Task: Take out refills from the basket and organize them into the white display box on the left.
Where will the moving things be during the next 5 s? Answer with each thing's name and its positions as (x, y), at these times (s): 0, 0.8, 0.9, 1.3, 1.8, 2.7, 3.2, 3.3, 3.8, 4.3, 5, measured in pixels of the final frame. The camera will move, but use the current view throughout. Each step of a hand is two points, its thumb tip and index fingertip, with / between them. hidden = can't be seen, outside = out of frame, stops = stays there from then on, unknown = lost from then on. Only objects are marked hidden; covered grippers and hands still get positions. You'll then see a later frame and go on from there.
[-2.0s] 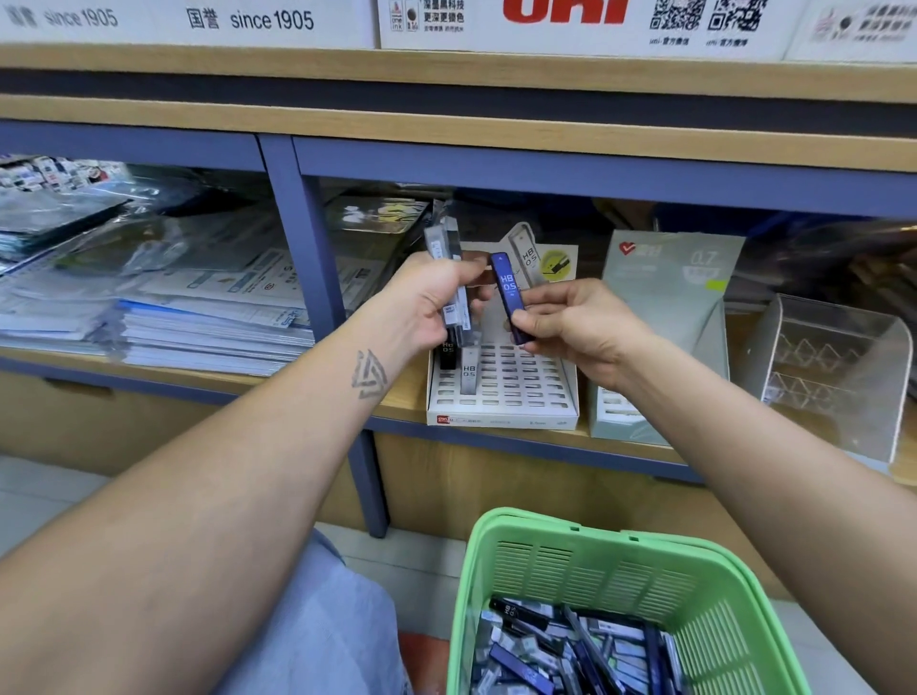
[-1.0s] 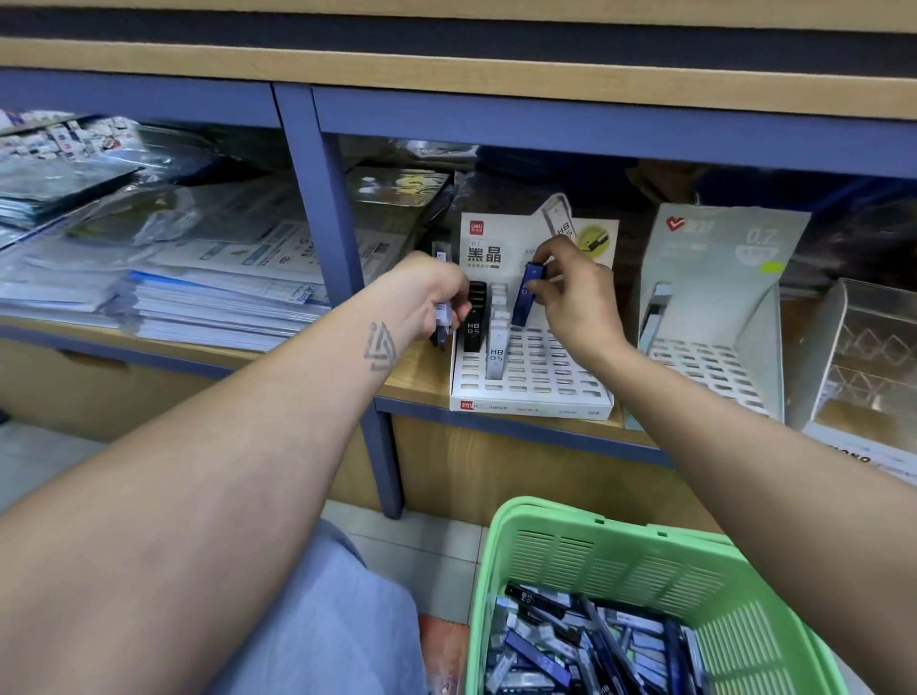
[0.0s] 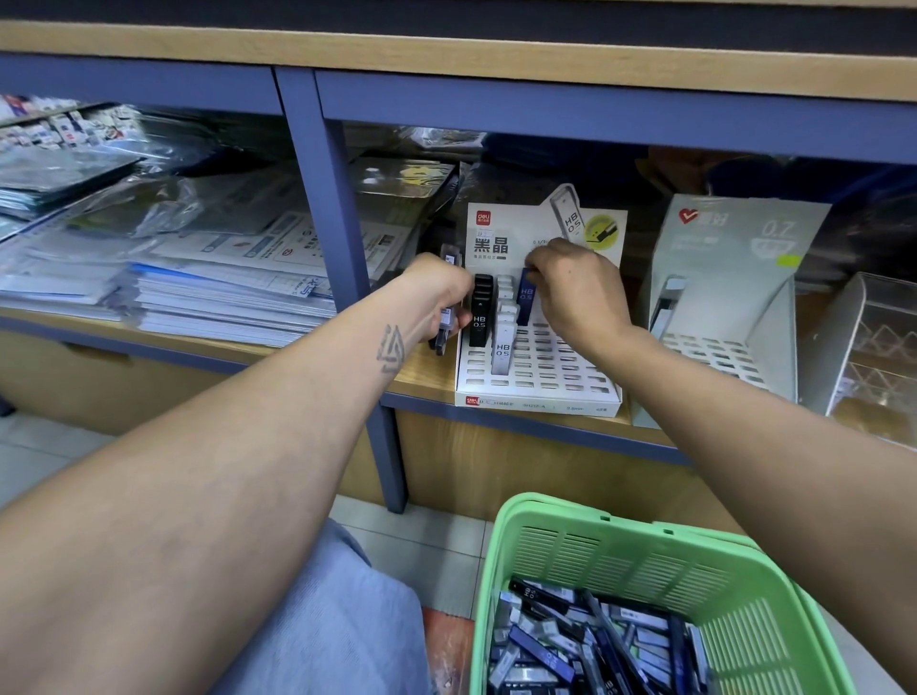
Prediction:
small bunch of mixed refill cases: (447, 301) (474, 255) (478, 252) (490, 262) (617, 281) (619, 307) (620, 309) (620, 309) (619, 309) (618, 311) (608, 318)
clear refill case with pale blue cap: hidden (489, 250) (493, 250) (547, 260) (667, 298) (692, 298) (683, 315) (685, 315) (681, 322) (669, 322) (673, 331)
left hand: (466, 288)/(469, 288) (507, 238)/(518, 233) (511, 236)/(523, 231) (531, 244)/(542, 240) (677, 298)/(663, 285) (646, 331)/(631, 315) (641, 332)/(631, 311) (642, 331)/(632, 311) (640, 333)/(629, 314) (639, 333)/(631, 314) (638, 347)/(661, 332)
right hand: (553, 284)/(543, 281) (515, 275)/(523, 263) (510, 282)/(524, 263) (545, 305)/(556, 265) (700, 291)/(694, 270) (703, 271)/(708, 252) (681, 291)/(690, 276) (683, 290)/(692, 277) (684, 295)/(687, 287) (697, 292)/(675, 282) (642, 302)/(641, 285)

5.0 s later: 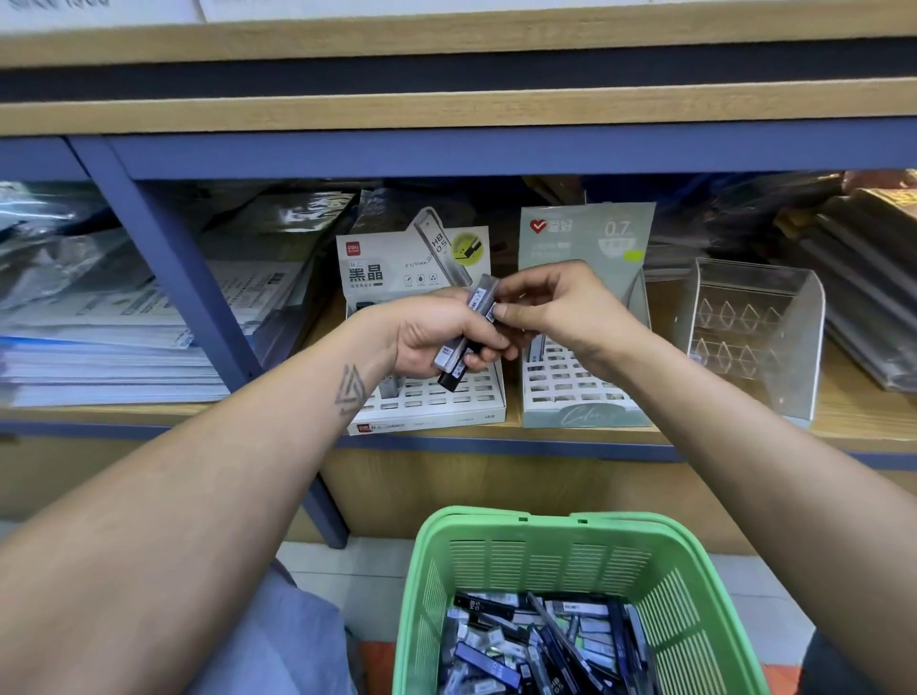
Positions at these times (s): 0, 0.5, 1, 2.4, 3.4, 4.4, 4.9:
black HB refill case: (466, 351) (457, 322) (438, 305) (351, 346) (358, 363) stops
white HB refill case: (467, 322) (391, 314) (371, 306) hidden (355, 288) (410, 301) (397, 356)
left hand: (498, 354)/(516, 337) (433, 325)/(450, 340) (405, 337)/(414, 319) (316, 311)/(322, 319) (350, 287)/(366, 288) (381, 294)/(373, 273) (374, 358)/(378, 335)
right hand: (495, 312)/(490, 297) (495, 309)/(490, 291) (471, 299)/(468, 277) (356, 322)/(350, 318) (374, 275)/(375, 259) (414, 315)/(413, 298) (395, 331)/(388, 316)

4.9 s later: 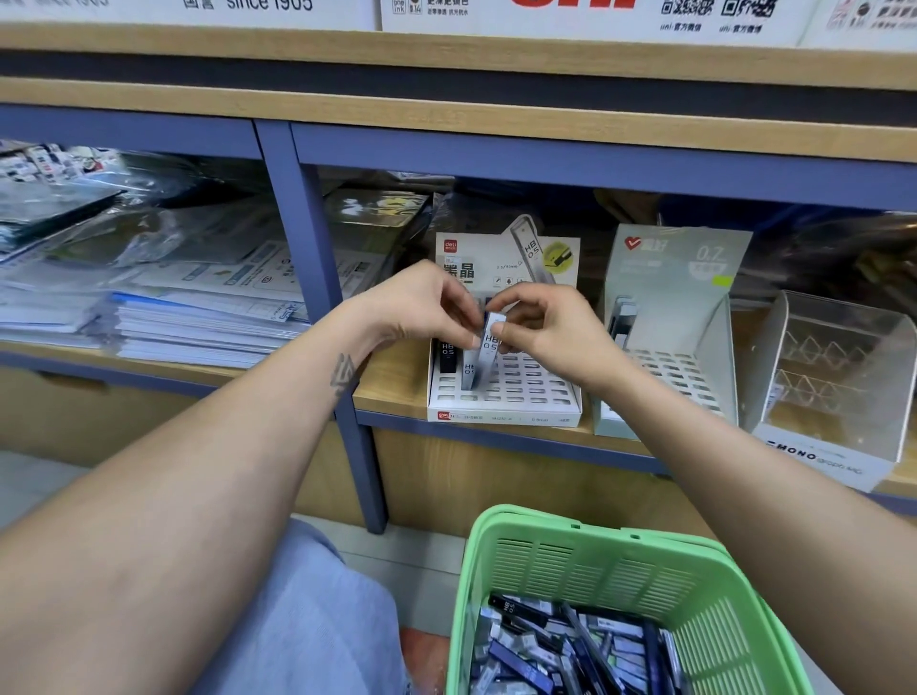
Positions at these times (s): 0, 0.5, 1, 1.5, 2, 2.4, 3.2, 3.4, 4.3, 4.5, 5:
white HB refill case: (487, 351) (478, 359) (471, 367) (469, 371) (462, 367) stops
bunch of dark blue and black refill cases: hidden hidden hidden hidden hidden hidden hidden hidden (565, 686) (560, 674) (558, 668)
left hand: (472, 349)/(476, 329) (465, 345)/(473, 336) (453, 345)/(469, 335) (459, 342)/(470, 337) (566, 414)/(577, 422) (568, 591)/(568, 592) outside/(518, 638) outside/(518, 630) outside/(528, 655) (536, 692)/(531, 668) (548, 642)/(525, 628)
right hand: (496, 327)/(490, 312) (483, 339)/(481, 322) (471, 347)/(466, 341) (486, 350)/(468, 341) (581, 439)/(567, 438) (633, 598)/(609, 594) outside/(599, 656) outside/(597, 657) (568, 684)/(582, 659) (568, 682)/(578, 654) (581, 684)/(592, 656)

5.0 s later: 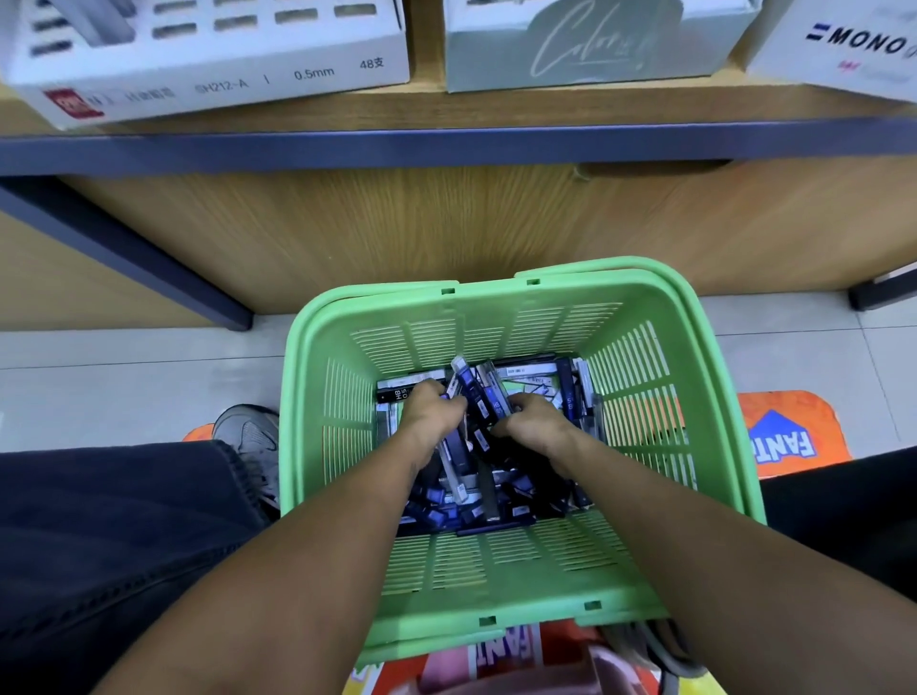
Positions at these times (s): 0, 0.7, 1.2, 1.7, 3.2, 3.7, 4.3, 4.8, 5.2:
bunch of dark blue and black refill cases: (473, 418) (464, 420) (459, 423) (474, 433) (482, 432) (472, 432) (448, 417) (420, 292) outside
clear refill case with lavender cap: hidden hidden hidden hidden hidden hidden (521, 377) (542, 276) outside
blue HB refill case: hidden hidden hidden hidden hidden hidden hidden (433, 322) outside
left hand: (460, 399)/(437, 388) (501, 387)/(467, 394) (478, 400)/(469, 392) (507, 417)/(498, 400) (522, 430)/(480, 390) (500, 405)/(491, 403) (502, 402)/(482, 389) (515, 287)/(505, 282) outside
right hand: (494, 431)/(510, 398) (484, 446)/(474, 412) (476, 459)/(482, 420) (526, 476)/(482, 427) (509, 417)/(457, 359) (499, 434)/(479, 364) (547, 389)/(537, 371) (596, 252)/(579, 242) outside

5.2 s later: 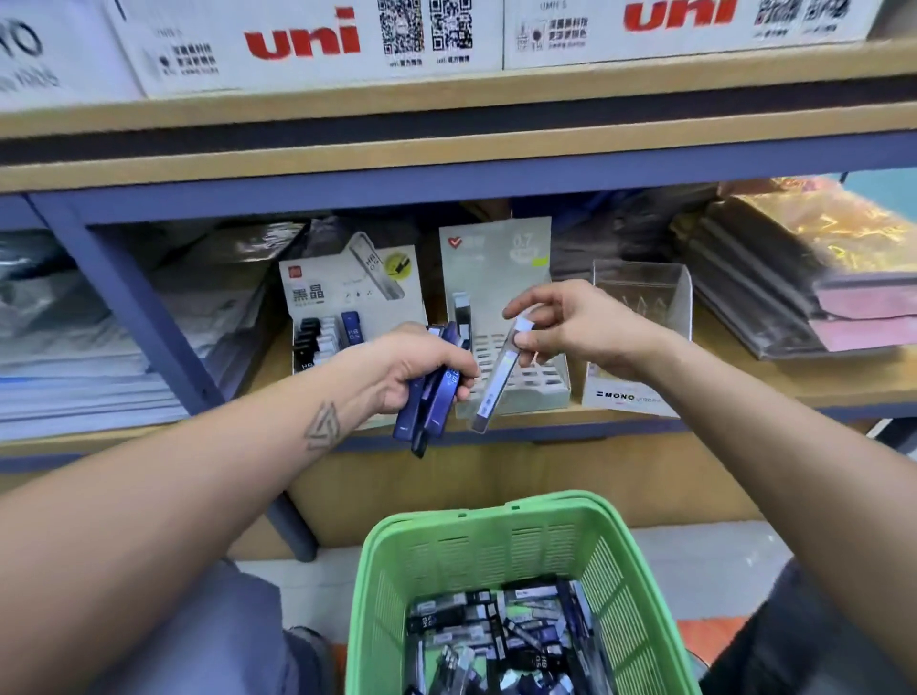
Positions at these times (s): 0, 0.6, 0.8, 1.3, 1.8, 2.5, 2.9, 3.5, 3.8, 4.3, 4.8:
bunch of dark blue and black refill cases: (431, 387) (416, 340) (413, 338) (421, 349) (429, 346) (410, 340) (349, 320) (292, 333) (297, 331) (302, 333) (315, 328)
clear refill case with lavender cap: (502, 374) (496, 299) (484, 298) (480, 309) (476, 314) hidden hidden (430, 308) stops
blue HB refill case: (443, 400) (429, 345) (426, 345) (434, 357) (443, 351) (431, 343) (408, 304) (350, 332) stops
left hand: (472, 378)/(468, 378) (451, 325)/(446, 324) (446, 323)/(439, 322) (453, 336)/(437, 324) (465, 329)/(457, 327) (463, 281)/(432, 305) (376, 287)/(371, 288) (316, 295)/(307, 294) (322, 295)/(312, 294) (326, 296)/(319, 297) (334, 290)/(331, 293)
right hand: (517, 340)/(509, 324) (506, 273)/(503, 263) (493, 275)/(487, 265) (486, 286)/(479, 277) (494, 288)/(484, 284) (423, 342)/(428, 319) (403, 318)/(408, 290) (358, 319)/(344, 307) (354, 323)/(338, 310) (356, 314)/(345, 309) (322, 356)/(329, 344)

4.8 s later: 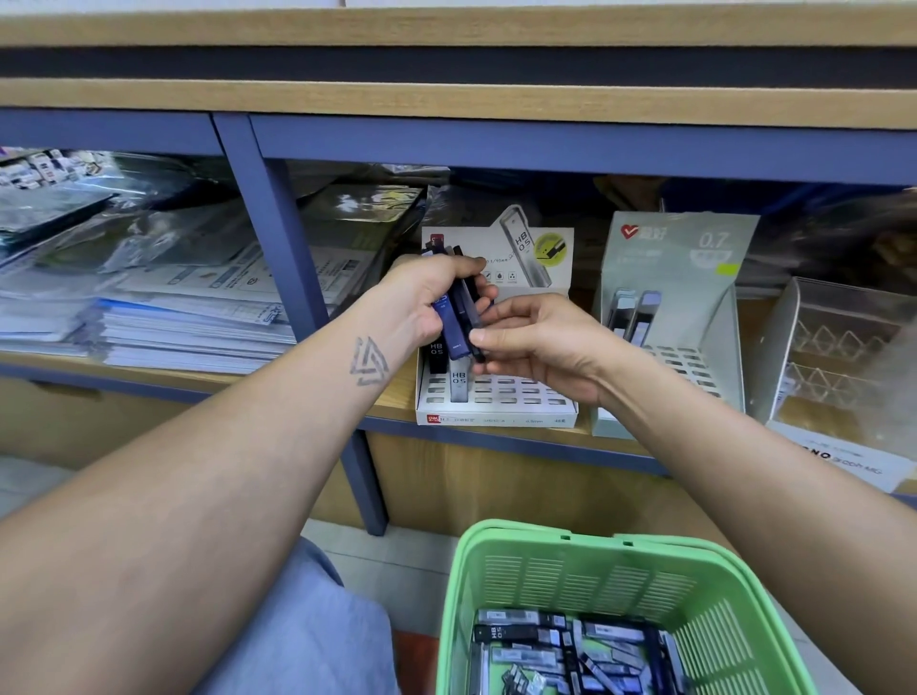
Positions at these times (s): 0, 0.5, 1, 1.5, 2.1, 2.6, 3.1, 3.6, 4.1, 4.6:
bunch of dark blue and black refill cases: (457, 308) (462, 296) (451, 284) (431, 275) (463, 287) (453, 283) (461, 293) (445, 300) (419, 305) (363, 332)
black HB refill case: (468, 322) (485, 325) (497, 327) (532, 335) (522, 295) (524, 297) (509, 296) (487, 299) (467, 307) (433, 335)
left hand: (485, 268)/(483, 272) (479, 258)/(478, 261) (459, 240)/(459, 244) (429, 234)/(423, 234) (502, 217)/(487, 232) (463, 249)/(448, 242) (496, 268)/(486, 259) (491, 264)/(484, 262) (456, 291)/(454, 279) (402, 310)/(393, 311)
right hand: (474, 344)/(477, 330) (501, 362)/(499, 337) (518, 373)/(516, 346) (554, 379)/(550, 353) (521, 330)/(521, 314) (537, 327)/(530, 308) (507, 324)/(513, 296) (495, 272)/(493, 231) (489, 268)/(486, 258) (434, 301)/(431, 290)

